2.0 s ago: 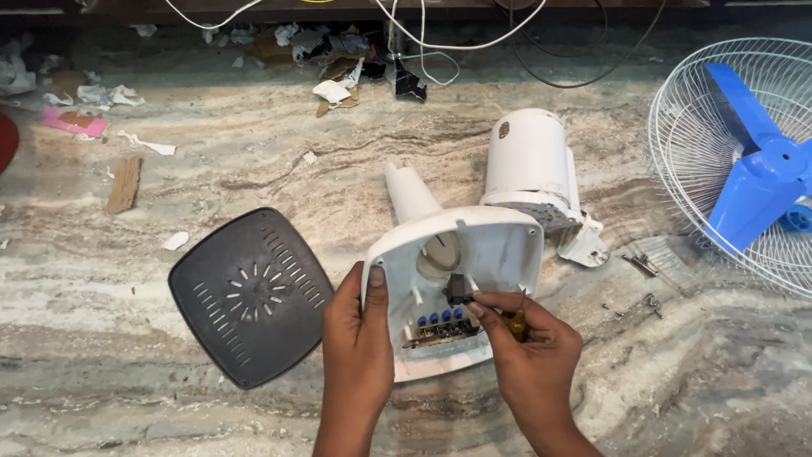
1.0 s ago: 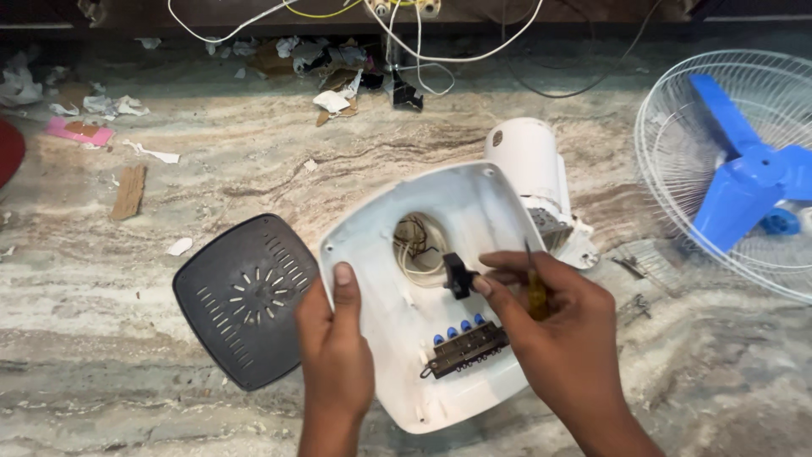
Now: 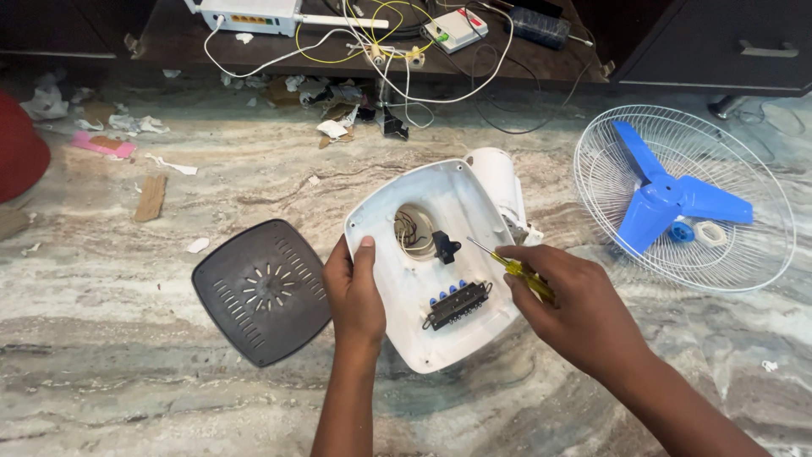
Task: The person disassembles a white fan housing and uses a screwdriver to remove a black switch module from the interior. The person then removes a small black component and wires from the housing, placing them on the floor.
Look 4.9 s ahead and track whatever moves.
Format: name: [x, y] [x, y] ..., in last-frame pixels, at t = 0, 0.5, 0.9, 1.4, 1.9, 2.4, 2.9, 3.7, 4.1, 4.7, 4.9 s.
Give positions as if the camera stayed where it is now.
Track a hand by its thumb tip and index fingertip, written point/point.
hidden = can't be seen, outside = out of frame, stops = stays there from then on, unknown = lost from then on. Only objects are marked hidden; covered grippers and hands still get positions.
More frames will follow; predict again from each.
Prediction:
yellow-handled screwdriver: [518, 270] [504, 276] [498, 274] [496, 272] [481, 264] [481, 264] [478, 262] [486, 268] [477, 282] [484, 351] [461, 362]
small black capacitor with wires: [445, 246] [443, 247] [446, 248] [446, 249] [445, 253] [445, 253] [445, 253] [442, 255] [432, 256] stops
left hand: [366, 239]/[378, 229] [364, 241]/[378, 232] [367, 240]/[383, 237] [366, 240]/[383, 237] [377, 241]/[388, 244] stops
right hand: [510, 282]/[500, 254] [497, 288]/[487, 264] [495, 290]/[483, 263] [494, 290]/[486, 263] [497, 282]/[489, 265] [481, 273]/[502, 273] [482, 272]/[502, 273] [488, 281]/[501, 270] [473, 293]/[490, 287] [471, 358]/[466, 342] [454, 378]/[448, 351]

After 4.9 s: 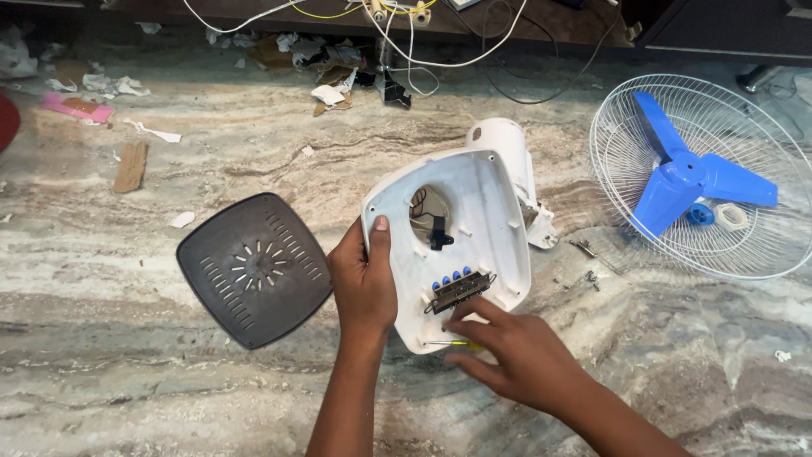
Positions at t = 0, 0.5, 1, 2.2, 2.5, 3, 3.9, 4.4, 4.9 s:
yellow-handled screwdriver: [466, 344] [433, 344] [433, 342] [427, 336] [426, 330] [431, 334] [450, 327] [457, 329] [483, 316]
small black capacitor with wires: [439, 234] [438, 237] [439, 242] [436, 242] [432, 242] [429, 246] [428, 244] [430, 249] [432, 236]
left hand: [381, 218]/[393, 218] [389, 219]/[398, 226] [397, 222]/[399, 235] [403, 227]/[404, 233] [394, 228]/[397, 232] [409, 228]/[380, 202] [387, 212]/[373, 185] [403, 220]/[392, 196] [427, 263]/[444, 234]
right hand: [457, 360]/[451, 332] [439, 353]/[437, 335] [423, 352]/[425, 336] [423, 347]/[429, 314] [427, 340]/[429, 313] [429, 342]/[436, 331] [434, 334]/[442, 310] [447, 334]/[445, 318] [472, 324]/[478, 316]

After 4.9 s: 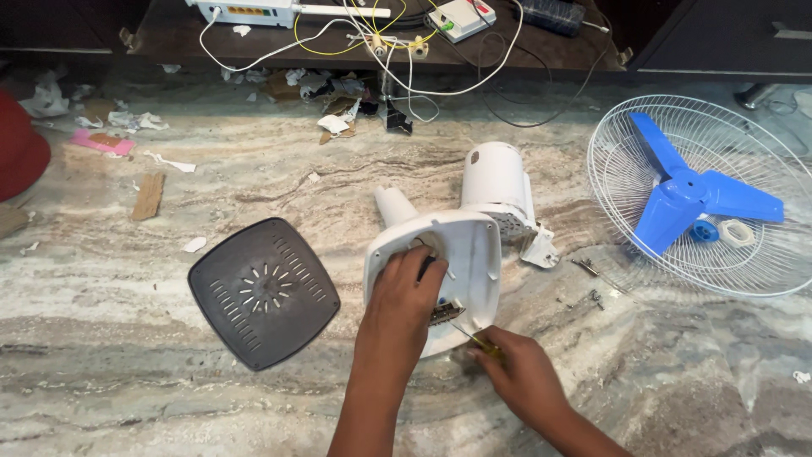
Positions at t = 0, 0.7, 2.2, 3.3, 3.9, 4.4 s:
white fan base housing: [438, 282] [423, 268] [418, 278] [489, 348] [473, 362] [471, 432]
yellow-handled screwdriver: [485, 345] [528, 309] [502, 318] [603, 365] [586, 393] [591, 447]
small black capacitor with wires: [429, 267] [462, 287] [418, 263] [506, 329] [501, 347] [490, 407]
left hand: [425, 293]/[441, 264] [459, 306]/[461, 262] [413, 276]/[414, 246] [496, 357]/[516, 310] [496, 379]/[500, 329] [485, 437]/[494, 387]
right hand: [473, 354]/[479, 345] [501, 317]/[497, 307] [489, 316]/[487, 306] [576, 376]/[571, 364] [559, 407]/[552, 389] [575, 456]/[568, 430]

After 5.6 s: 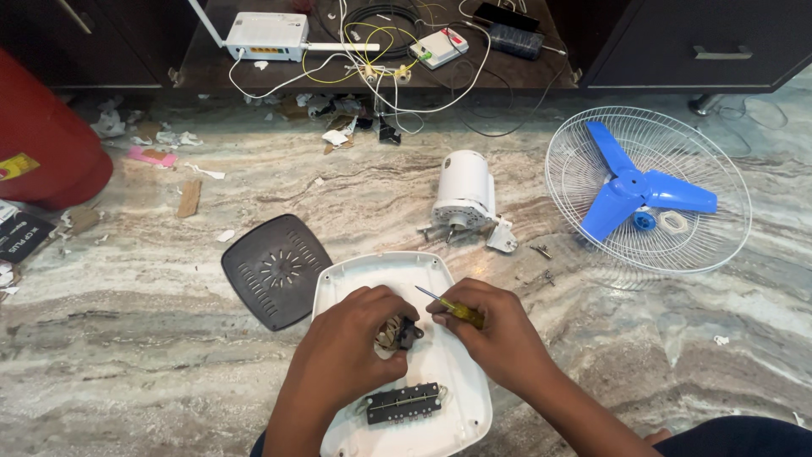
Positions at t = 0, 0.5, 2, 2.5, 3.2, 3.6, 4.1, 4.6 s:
white fan base housing: [403, 355] [407, 354] [403, 367] [406, 380] [393, 217] [356, 227] [375, 247] [331, 223]
yellow-handled screwdriver: [457, 310] [462, 323] [481, 322] [478, 320] [450, 153] [466, 237] [371, 351] [424, 339]
small black capacitor with wires: [407, 334] [411, 326] [378, 324] [360, 334] [361, 159] [330, 186] [322, 177] [328, 181]
left hand: [401, 359]/[409, 320] [407, 352]/[412, 314] [378, 349]/[367, 307] [367, 360]/[350, 313] [365, 186]/[354, 136] [336, 208]/[315, 171] [326, 195]/[307, 158] [334, 200]/[317, 153]
right hand: [440, 323]/[433, 312] [439, 334]/[436, 319] [451, 330]/[456, 314] [454, 329]/[451, 329] [427, 160]/[423, 168] [434, 237]/[436, 244] [372, 357]/[368, 340] [401, 328]/[400, 323]

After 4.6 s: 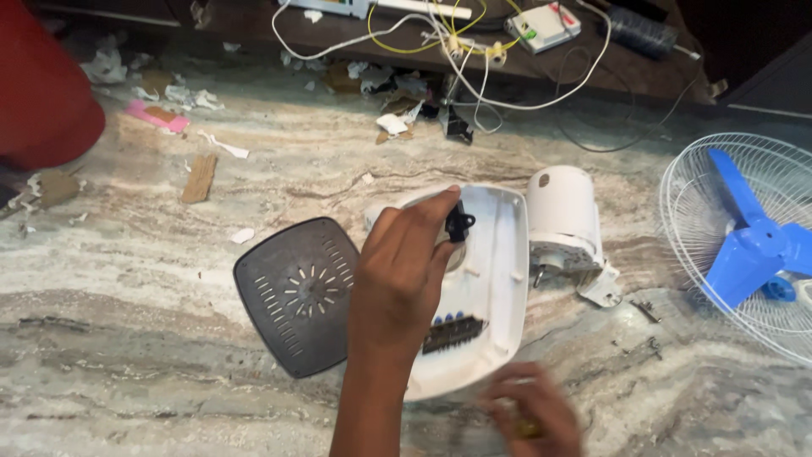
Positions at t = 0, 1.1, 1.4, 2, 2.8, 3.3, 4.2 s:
white fan base housing: [457, 287] outside outside outside outside stops
yellow-handled screwdriver: [525, 428] outside outside outside outside outside outside
small black capacitor with wires: [458, 222] outside outside outside outside outside outside
left hand: [455, 246]/[456, 182] outside outside outside outside outside outside
right hand: [490, 402]/[494, 398] outside outside outside outside outside outside

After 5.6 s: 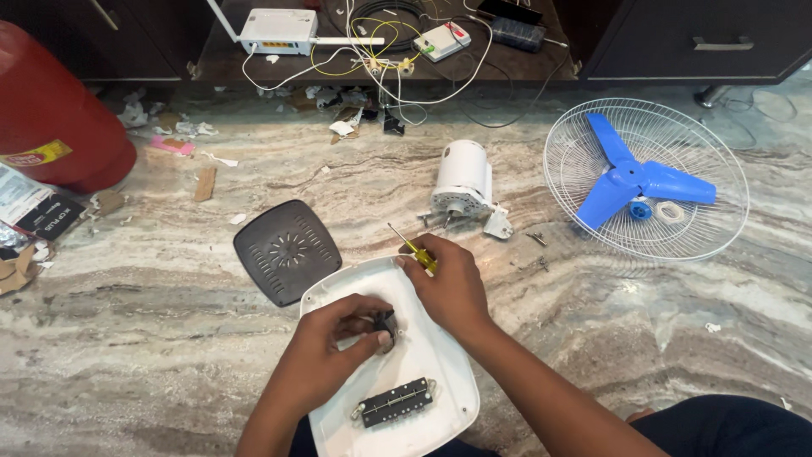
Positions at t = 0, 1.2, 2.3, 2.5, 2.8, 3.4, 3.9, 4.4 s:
white fan base housing: [390, 359] [427, 371] [445, 245] [430, 290] [423, 326] [434, 326] [412, 298] [382, 254]
yellow-handled screwdriver: [420, 255] [475, 291] [481, 170] [476, 206] [477, 257] [506, 266] [489, 242] [453, 234]
small black capacitor with wires: [384, 325] [373, 379] [391, 207] [385, 259] [380, 333] [397, 359] [394, 349] hidden
left hand: [388, 341]/[389, 311] [373, 400]/[362, 353] [399, 226]/[384, 188] [391, 280]/[377, 245] [384, 351]/[370, 313] [372, 369]/[384, 339] [370, 330]/[362, 302] [345, 276]/[352, 247]
right hand: [401, 259]/[412, 252] [450, 286]/[451, 303] [461, 171]/[465, 187] [457, 208]/[462, 220] [456, 255]/[456, 261] [483, 266]/[480, 266] [455, 249]/[461, 228] [435, 247]/[438, 229]

